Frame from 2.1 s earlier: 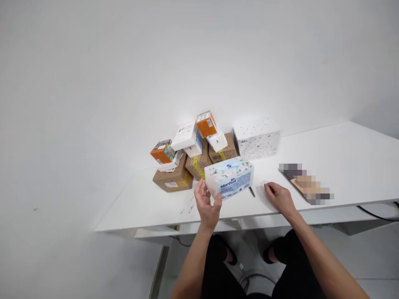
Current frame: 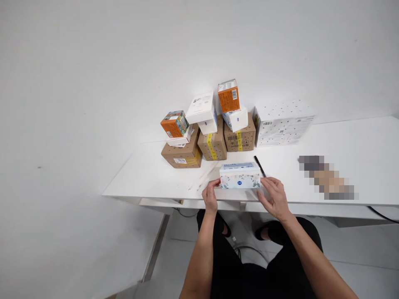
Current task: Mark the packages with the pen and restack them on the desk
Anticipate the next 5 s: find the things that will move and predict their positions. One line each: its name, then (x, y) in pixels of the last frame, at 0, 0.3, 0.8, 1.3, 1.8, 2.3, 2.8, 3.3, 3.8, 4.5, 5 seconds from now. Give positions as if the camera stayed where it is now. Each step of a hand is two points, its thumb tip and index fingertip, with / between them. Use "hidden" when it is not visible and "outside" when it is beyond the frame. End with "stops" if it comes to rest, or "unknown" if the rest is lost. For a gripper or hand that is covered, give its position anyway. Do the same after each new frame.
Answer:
black pen: (260, 167) (260, 167) (260, 167) (260, 167) (278, 162) (291, 166) (253, 158) (254, 158) (252, 158) (265, 174) (269, 177)
left hand: (210, 184)/(219, 181) (210, 184)/(218, 180) (234, 191)/(218, 168) (229, 190)/(213, 170) (237, 185)/(217, 162) (232, 174)/(232, 169) (232, 178)/(235, 175) (232, 178)/(235, 175) (232, 178)/(235, 175) (241, 182)/(234, 175) (241, 183)/(233, 175)
right hand: (259, 192)/(258, 178) (260, 191)/(259, 175) (258, 189)/(256, 177) (261, 173)/(263, 174) (275, 167)/(275, 169) (282, 161)/(280, 164) (240, 157)/(242, 164) (242, 157)/(243, 165) (241, 158)/(243, 166) (267, 171)/(259, 164) (300, 172)/(317, 166)

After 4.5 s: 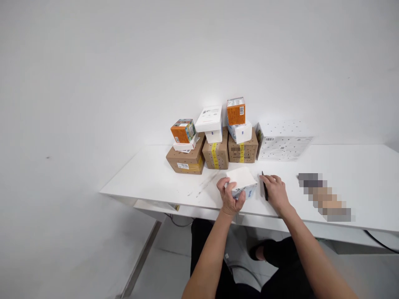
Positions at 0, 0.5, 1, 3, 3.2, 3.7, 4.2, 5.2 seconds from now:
blue and white floral tissue pack: (242, 182) (242, 183) (242, 182) hidden (246, 180) (246, 178) (249, 182) (394, 142)
smartphone with picture on its case: (324, 197) (318, 193) (307, 197) (273, 202) (302, 198) (320, 193) (332, 203) (332, 203)
white dotted avocado box: (284, 141) (284, 141) (284, 141) (284, 141) (284, 141) (284, 141) (284, 141) (309, 136)
left hand: (242, 192)/(235, 184) (241, 192)/(235, 184) (246, 191)/(224, 172) unknown
right hand: (267, 184)/(259, 176) (299, 189)/(315, 184) (303, 196)/(310, 189) (285, 190)/(262, 184) (308, 188)/(297, 181) (309, 193)/(315, 189) (256, 194)/(257, 171) (381, 153)/(376, 142)

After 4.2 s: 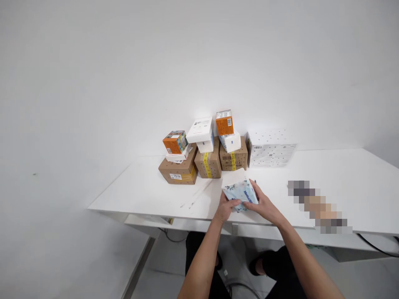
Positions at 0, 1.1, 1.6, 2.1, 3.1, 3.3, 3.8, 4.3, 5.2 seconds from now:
blue and white floral tissue pack: (239, 190) (358, 149) (281, 196) (281, 183) (277, 182) stops
black pen: (257, 195) (257, 195) (257, 195) (257, 195) (257, 195) (257, 195) (257, 195) (257, 195) (256, 208)
white dotted avocado box: (272, 149) (291, 144) (225, 194) (216, 198) (224, 192) (224, 193) (219, 198) (220, 196) (221, 195)
left hand: (241, 199)/(236, 185) (294, 143)/(280, 132) (206, 216)/(195, 202) (186, 207)/(182, 198) (197, 212)/(192, 199) (197, 213)/(191, 201) (181, 211)/(181, 202) (183, 217)/(176, 206) (188, 211)/(187, 202)
right hand: (246, 202)/(248, 179) (353, 158)/(347, 148) (293, 207)/(276, 192) (290, 186)/(294, 181) (249, 204)/(251, 193) (248, 206)/(251, 195) (253, 211)/(248, 204) (249, 213)/(250, 203) (253, 210)/(251, 210)

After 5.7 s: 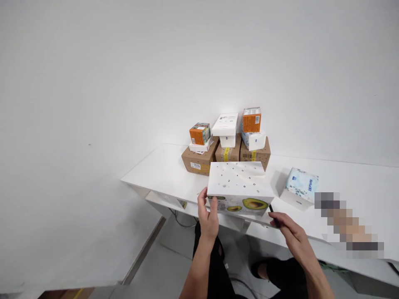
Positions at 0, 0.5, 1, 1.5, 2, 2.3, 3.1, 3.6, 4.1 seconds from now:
black pen: (274, 215) (328, 213) (260, 175) (249, 170) (245, 174) (244, 174) (280, 211) (263, 210) (263, 210)
smartphone with picture on its case: (348, 224) (348, 224) (348, 224) (348, 224) (348, 224) (348, 224) (348, 224) (348, 224) (339, 213)
white dotted avocado box: (239, 189) (239, 188) (238, 185) (240, 183) (240, 183) (240, 183) (238, 180) stops
left hand: (213, 197)/(206, 188) (226, 204)/(224, 194) (229, 199)/(230, 192) (231, 198)/(232, 191) (231, 198)/(232, 191) (231, 198)/(232, 191) (228, 193)/(228, 187) stops
right hand: (279, 223)/(270, 216) (343, 218)/(352, 220) (263, 174)/(268, 176) (240, 169)/(242, 174) (236, 174)/(237, 182) (235, 175)/(237, 183) (279, 208)/(273, 198) (281, 206)/(275, 196) (324, 210)/(338, 206)

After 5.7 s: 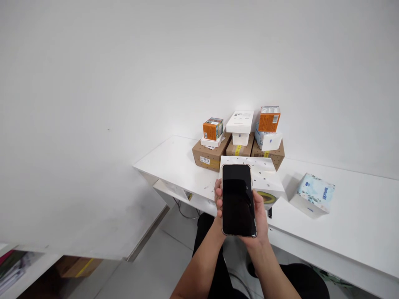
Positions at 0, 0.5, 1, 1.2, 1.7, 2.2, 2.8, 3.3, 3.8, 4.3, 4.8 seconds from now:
blue and white floral tissue pack: (314, 195) (314, 195) (314, 195) (314, 195) (314, 195) (316, 191) (309, 192) outside (394, 195) (344, 198) (274, 192)
smartphone with picture on its case: (238, 200) (240, 200) (267, 209) (356, 233) (355, 228) (372, 238) stops
white dotted avocado box: hidden (254, 180) (248, 176) (251, 180) (251, 179) (249, 180) (255, 181) (350, 171) (331, 160) stops
right hand: (250, 189)/(227, 184) (250, 189)/(227, 183) (278, 200)/(253, 189) (348, 227)/(351, 216) (338, 219)/(351, 216) (296, 190)/(309, 187) (339, 210)/(322, 188) outside unknown

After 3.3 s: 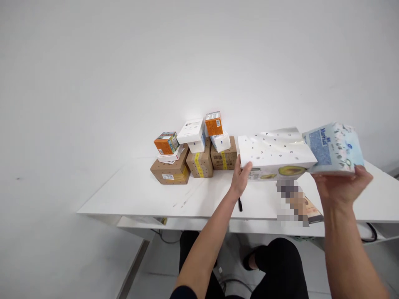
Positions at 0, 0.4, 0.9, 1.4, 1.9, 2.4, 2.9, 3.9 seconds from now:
blue and white floral tissue pack: (334, 149) (306, 164) (284, 174) (234, 189) (218, 199) (219, 193) (223, 193) (230, 190)
black pen: (240, 203) (240, 203) (240, 203) (239, 200) (238, 196) (246, 193) (254, 192) (254, 193)
white dotted avocado box: (276, 154) (266, 148) stops
left hand: (250, 161)/(243, 150) (258, 176)/(262, 172) (248, 201)/(254, 199) (219, 204)/(221, 197) (217, 211)/(208, 199) (213, 204)/(209, 195) (219, 212)/(204, 190) (214, 201)/(211, 189)

